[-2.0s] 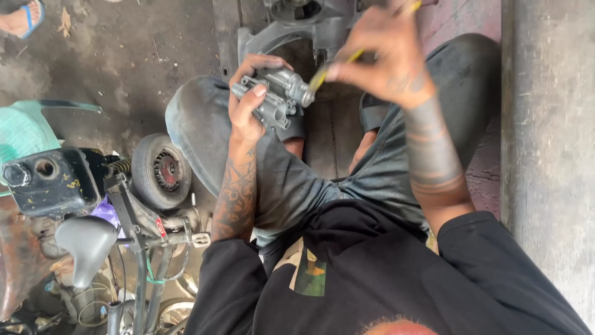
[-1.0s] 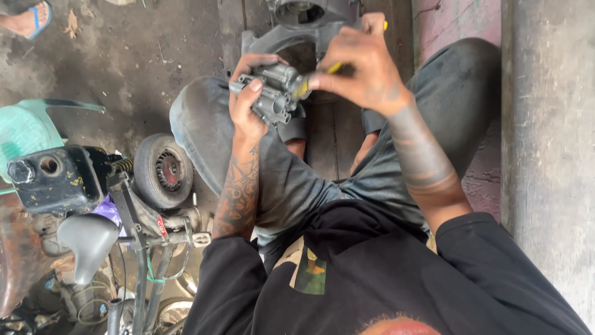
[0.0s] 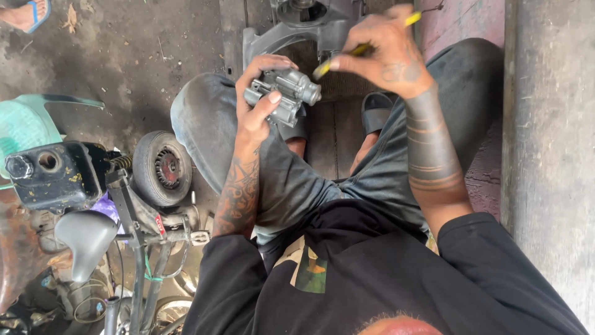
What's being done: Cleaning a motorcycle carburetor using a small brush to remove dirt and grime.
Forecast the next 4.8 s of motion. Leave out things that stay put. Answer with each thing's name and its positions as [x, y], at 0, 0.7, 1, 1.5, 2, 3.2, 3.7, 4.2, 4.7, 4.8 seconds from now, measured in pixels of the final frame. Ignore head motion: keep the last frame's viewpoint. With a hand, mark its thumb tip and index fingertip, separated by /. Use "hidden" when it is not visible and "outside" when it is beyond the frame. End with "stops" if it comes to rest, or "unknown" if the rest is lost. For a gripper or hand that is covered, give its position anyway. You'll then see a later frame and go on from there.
small yellow-handled brush: [364, 48] [384, 36] [381, 37] [344, 70] [372, 44] [385, 37] [349, 69] [368, 46] [355, 52] [384, 35]
left hand: [278, 101]/[287, 66] [272, 101]/[284, 67] [270, 98]/[282, 65] [276, 104]/[285, 70] [271, 100]/[283, 68] [276, 106]/[288, 71] [281, 109]/[294, 76] [275, 100]/[283, 68] stops
right hand: [332, 65]/[349, 59] [345, 50]/[370, 49] [344, 50]/[366, 48] [320, 94]/[334, 87] [338, 67]/[359, 56] [350, 52]/[367, 42] [324, 96]/[340, 86] [338, 66]/[361, 54] [326, 72]/[347, 62] [347, 49]/[376, 40]

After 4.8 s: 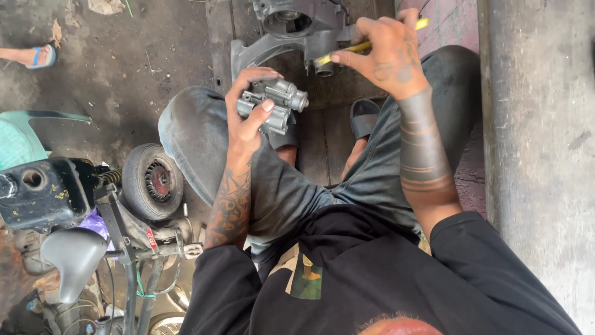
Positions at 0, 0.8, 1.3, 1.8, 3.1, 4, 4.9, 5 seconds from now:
small yellow-handled brush: [369, 44] [327, 77] [354, 53] [329, 76] [337, 81] [337, 64] [326, 78] [333, 64]
left hand: [273, 108]/[276, 77] [270, 112]/[275, 80] [266, 108]/[270, 79] [276, 113]/[282, 80] [271, 113]/[278, 81] [263, 101]/[271, 76] [269, 105]/[279, 84] [265, 102]/[275, 80]
right hand: [334, 58]/[361, 48] [310, 99]/[327, 83] [327, 69]/[351, 59] [312, 96]/[329, 91] [327, 104]/[332, 91] [314, 86]/[327, 75] [305, 100]/[330, 89] [309, 85]/[334, 71]

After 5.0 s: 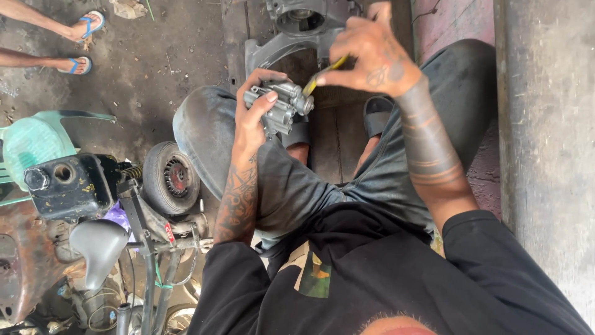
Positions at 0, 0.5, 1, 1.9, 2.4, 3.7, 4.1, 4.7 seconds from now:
small yellow-handled brush: [341, 61] [338, 70] [337, 76] [333, 73] [336, 74] [372, 43] [345, 72] [352, 50]
left hand: [273, 100]/[283, 78] [274, 100]/[284, 79] [278, 101]/[287, 79] [262, 103]/[276, 75] [270, 102]/[285, 82] [272, 90]/[287, 74] [272, 90]/[288, 76] [260, 85]/[277, 71]
right hand: [317, 82]/[342, 68] [309, 97]/[336, 83] [311, 98]/[339, 86] [315, 95]/[327, 86] [313, 94]/[336, 87] [339, 55]/[361, 51] [325, 84]/[341, 79] [327, 59]/[343, 63]

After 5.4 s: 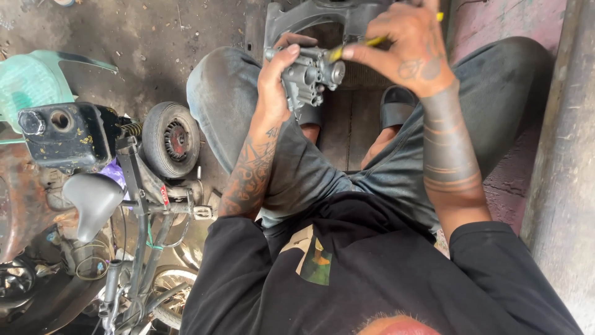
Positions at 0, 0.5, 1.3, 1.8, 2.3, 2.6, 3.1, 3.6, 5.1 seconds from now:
silver metal carburetor: [307, 76] [306, 77] [292, 70] [293, 72] [295, 71] [298, 69] [298, 70] [300, 66] [300, 74]
small yellow-handled brush: [381, 39] [372, 40] [367, 59] [364, 63] [363, 68] [366, 66] [355, 81] [359, 80] [385, 40]
left hand: [291, 51]/[311, 43] [285, 51]/[311, 43] [255, 42]/[296, 34] [256, 43]/[295, 36] [259, 45]/[296, 36] [261, 45]/[299, 35] [263, 49]/[292, 41] [264, 45]/[291, 44] [298, 60]/[306, 43]
right hand: [341, 52]/[375, 53] [336, 46]/[367, 57] [339, 70]/[363, 69] [334, 73]/[361, 71] [332, 81]/[357, 78] [333, 80]/[361, 74] [325, 99]/[352, 93] [324, 100]/[353, 93] [352, 47]/[377, 48]

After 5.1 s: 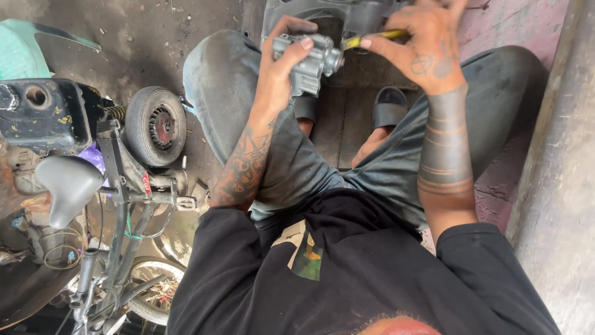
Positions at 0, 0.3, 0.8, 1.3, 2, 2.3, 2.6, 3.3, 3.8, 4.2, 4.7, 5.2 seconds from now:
silver metal carburetor: [307, 62] [310, 68] [316, 74] [314, 70] [318, 79] [318, 80] [314, 78] [317, 75] [312, 69] [315, 70] [300, 62] [293, 60]
small yellow-handled brush: [396, 34] [404, 30] [371, 56] [405, 26] [392, 38] [393, 41] [395, 41] [373, 43] [406, 19] [390, 25] [379, 47] [385, 42]
left hand: [307, 48]/[315, 30] [301, 46]/[319, 34] [312, 53]/[331, 47] [310, 44]/[326, 40] [309, 53]/[328, 45] [309, 54]/[326, 44] [303, 53]/[321, 42] [301, 37]/[326, 33] [291, 29]/[323, 25] [294, 34]/[322, 27] [269, 31]/[307, 20] [260, 28]/[301, 18]
right hand: [362, 39]/[386, 42] [367, 35]/[396, 34] [349, 75]/[364, 73] [371, 38]/[401, 31] [361, 60]/[379, 45] [363, 63]/[379, 49] [360, 64]/[382, 51] [339, 61]/[371, 49] [376, 30]/[396, 25] [353, 33]/[378, 33] [350, 65]/[372, 52] [350, 57]/[377, 52]

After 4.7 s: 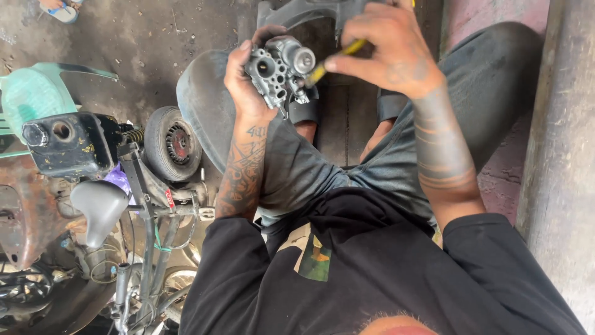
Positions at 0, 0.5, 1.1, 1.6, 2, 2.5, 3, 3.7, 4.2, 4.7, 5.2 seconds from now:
silver metal carburetor: [280, 72] [273, 71] [273, 69] [273, 66] [274, 67] [269, 65] [268, 66] [265, 67] [263, 65] [266, 68] [280, 70]
small yellow-handled brush: [356, 46] [360, 40] [358, 44] [357, 41] [349, 56] [349, 53] [351, 56] [340, 61] [367, 38] [339, 63] [330, 68]
left hand: [245, 47]/[281, 31] [237, 45]/[275, 30] [235, 44]/[269, 28] [235, 49]/[265, 32] [235, 47]/[264, 30] [230, 48]/[258, 29] [231, 47]/[260, 30] [230, 63]/[246, 32] [223, 58]/[248, 30] [228, 64]/[248, 34] [243, 58]/[269, 37]
right hand: [330, 67]/[350, 52] [328, 61]/[354, 51] [328, 66]/[352, 55] [323, 57]/[349, 46] [315, 78]/[341, 67] [318, 70]/[341, 62] [323, 69]/[347, 68] [309, 76]/[329, 75] [331, 47]/[355, 44] [309, 76]/[328, 74] [305, 87]/[323, 80]

